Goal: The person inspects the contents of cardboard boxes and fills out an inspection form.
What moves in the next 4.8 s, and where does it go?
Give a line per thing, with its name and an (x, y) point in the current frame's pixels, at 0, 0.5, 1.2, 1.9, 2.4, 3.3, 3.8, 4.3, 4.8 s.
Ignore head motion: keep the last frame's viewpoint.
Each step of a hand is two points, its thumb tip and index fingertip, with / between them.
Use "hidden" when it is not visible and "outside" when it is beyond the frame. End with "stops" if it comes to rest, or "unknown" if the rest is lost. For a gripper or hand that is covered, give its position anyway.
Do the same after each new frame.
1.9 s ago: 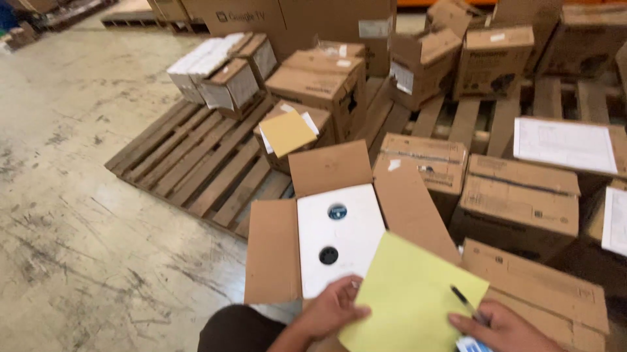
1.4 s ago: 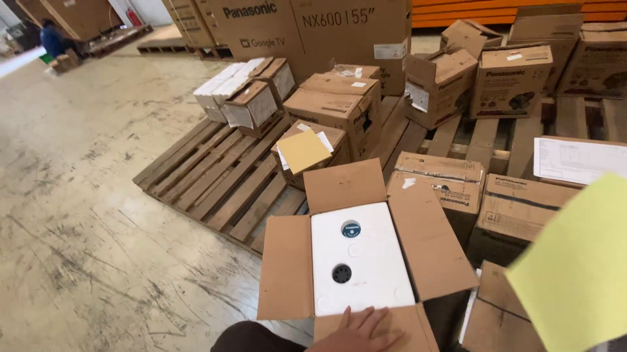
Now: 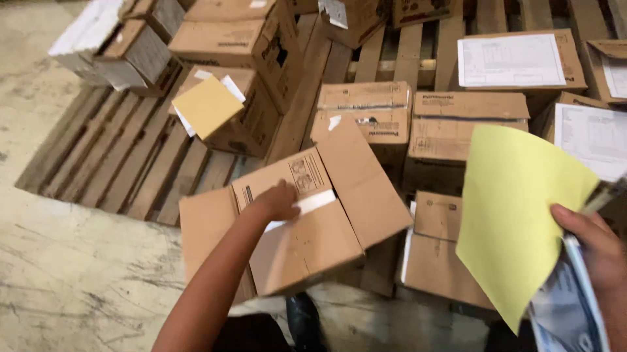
white inspection form with yellow back: (517, 215) (440, 241) (413, 287) (284, 217) (279, 222) stops
pen with black cap: (605, 198) (513, 236) (480, 255) (536, 215) (576, 191) (589, 210) (545, 197) (443, 277) (403, 265)
folded blue and white Panasonic manual: (566, 303) outside outside outside (553, 326) (562, 314) (531, 318) (431, 349) (407, 341)
left hand: (298, 201)/(290, 197) (390, 261)/(395, 241) (386, 300)/(387, 284) (256, 215)/(228, 200) (424, 259)/(434, 237) (192, 258)/(176, 258) (290, 275)/(286, 259) outside/(408, 325) (398, 351)/(402, 322)
right hand: (555, 211)/(535, 195) (476, 257)/(456, 246) (464, 283)/(426, 288) (500, 247)/(473, 249) (528, 224)/(513, 222) (544, 220)/(530, 224) (501, 228)/(494, 230) (422, 291)/(414, 281) (397, 298)/(404, 285)

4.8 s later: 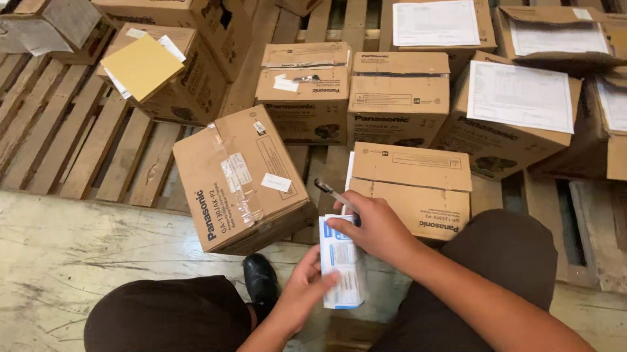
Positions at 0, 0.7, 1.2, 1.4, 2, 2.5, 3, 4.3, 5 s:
Panasonic GA-130JAK cardboard box: (243, 181) (242, 177) (233, 183) (238, 179) (227, 179) (227, 179) (227, 179) (246, 181) (243, 177)
white inspection form with yellow back: (227, 182) (227, 182) (227, 182) (227, 182) (257, 173) (310, 133) (435, 180) stops
pen with black cap: (335, 196) (356, 197) (364, 136) (355, 144) (335, 160) (462, 96) (539, 116) hidden (330, 162)
folded blue and white Panasonic manual: (341, 261) (372, 274) (422, 220) (295, 300) (311, 203) (414, 182) (503, 187) (313, 139) (340, 155)
left hand: (333, 271)/(338, 249) (262, 237)/(261, 210) (172, 245)/(173, 230) (200, 234)/(196, 233) (231, 182)/(230, 177) (262, 140)/(271, 123) (334, 156)/(340, 133) (222, 198)/(223, 184) (194, 119)/(194, 114)
right hand: (330, 223)/(337, 213) (343, 230)/(335, 219) (350, 192)/(332, 193) (274, 256)/(263, 236) (316, 191)/(331, 161) (432, 148)/(423, 123) (507, 141)/(495, 116) (301, 148)/(298, 144) (338, 134)/(300, 132)

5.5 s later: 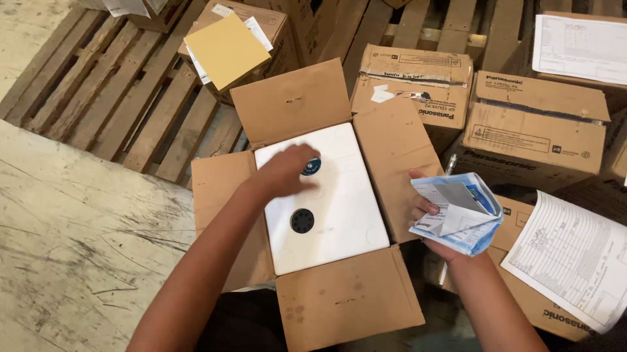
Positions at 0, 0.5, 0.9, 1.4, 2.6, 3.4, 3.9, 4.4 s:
pen with black cap: (448, 215) (447, 227) (449, 266) (447, 268) (335, 201) (282, 186) (282, 185) (283, 180)
folded blue and white Panasonic manual: (457, 212) (449, 203) (465, 197) (458, 198) (488, 265) stops
left hand: (312, 185)/(314, 154) (297, 212)/(311, 176) (296, 215)/(311, 175) (300, 214)/(313, 172) (300, 265)/(296, 231) (282, 272)/(301, 229) (289, 259)/(301, 226) (296, 246)/(304, 225)
right hand: (460, 187)/(410, 167) (454, 188)/(414, 175) (452, 182)/(442, 197) (450, 184)/(444, 191) (350, 218)/(365, 216) (304, 209)/(304, 186) stops

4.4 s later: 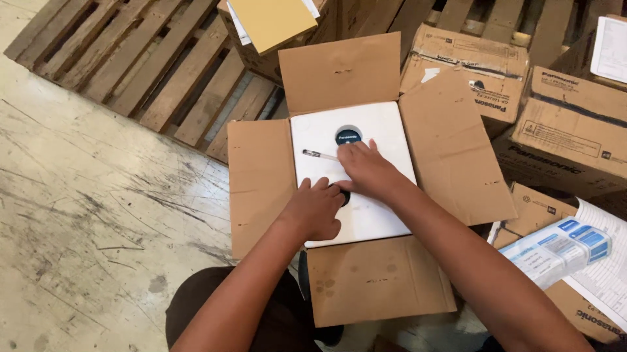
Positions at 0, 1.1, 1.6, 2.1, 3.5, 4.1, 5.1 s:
pen with black cap: (321, 154) (322, 145) (362, 23) outside outside outside (547, 251)
folded blue and white Panasonic manual: (555, 251) (555, 251) (555, 251) (555, 251) (355, 188) (380, 159) (380, 159)
white foam insert with two holes: (353, 174) (351, 174) (390, 99) outside (586, 132) stops
left hand: (333, 221)/(339, 202) (338, 216)/(334, 209) (283, 178)/(300, 143) (350, 181)/(359, 158) (364, 217)/(362, 194) (350, 207)/(346, 183) (272, 147)/(245, 108)
right hand: (341, 185)/(342, 161) (340, 184)/(341, 158) (370, 110)/(405, 47) outside outside outside (503, 239)/(528, 260)

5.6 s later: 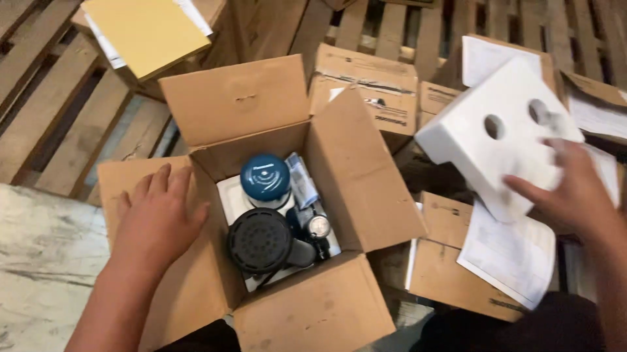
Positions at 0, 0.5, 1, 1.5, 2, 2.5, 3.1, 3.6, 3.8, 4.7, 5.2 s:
pen with black cap: (556, 132) (515, 99) (292, 269) (253, 279) (250, 282) (241, 278) (267, 235) (439, 175) (384, 225) (348, 254) (330, 190)
white foam insert with two holes: (502, 135) (530, 97) (316, 142) (290, 192) (282, 202) (275, 202) (273, 206) (268, 218) stops
left hand: (206, 207)/(184, 171) (191, 204)/(182, 174) (166, 201)/(145, 169) (171, 184)/(148, 156) (251, 199)/(237, 166) (250, 204)/(237, 171) (254, 210)/(242, 177) (195, 189)/(172, 152) (146, 189)/(107, 167) (136, 183)/(100, 161) (133, 176)/(96, 146)
right hand: (511, 182)/(542, 147) (481, 155)/(520, 128) (329, 288)/(324, 249) (294, 285)/(276, 255) (287, 286)/(270, 256) (283, 288)/(269, 257) (287, 269)/(295, 239) (416, 217)/(442, 212) (396, 270)/(382, 248) (340, 265)/(363, 258) (322, 209)/(336, 197)

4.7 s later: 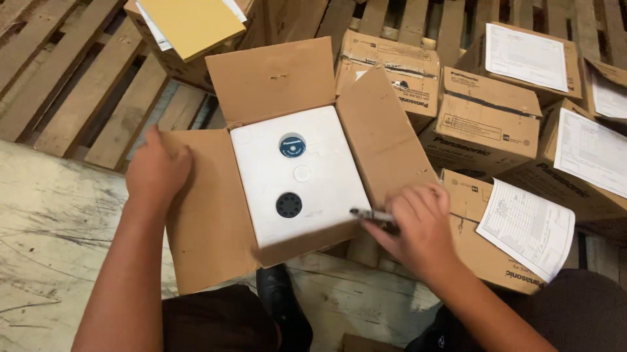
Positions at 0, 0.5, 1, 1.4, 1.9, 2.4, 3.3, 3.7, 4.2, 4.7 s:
white inspection form with yellow back: (526, 229) (526, 229) (526, 229) (526, 229) (526, 229) (526, 229) (526, 229) (541, 217) (548, 232) (387, 262)
pen with black cap: (372, 214) (356, 159) (344, 31) (356, 43) (304, 123) (408, 122) (587, 186) (609, 169) outside (409, 190)
left hand: (183, 149)/(153, 129) (182, 141)/(153, 113) (187, 142)/(159, 104) (197, 122)/(165, 104) (224, 130)/(192, 93) (284, 201)/(284, 175) (316, 198)/(312, 189) (316, 217)/(311, 203) (317, 245)/(335, 214) (246, 233)/(241, 216)
right hand: (365, 225)/(387, 217) (348, 178)/(362, 164) (328, 57)/(334, 53) (351, 75)/(362, 83) (332, 149)/(333, 138) (405, 163)/(420, 161) (554, 212)/(577, 222) (561, 211)/(588, 213) (574, 209)/(622, 215) (397, 233)/(415, 224)

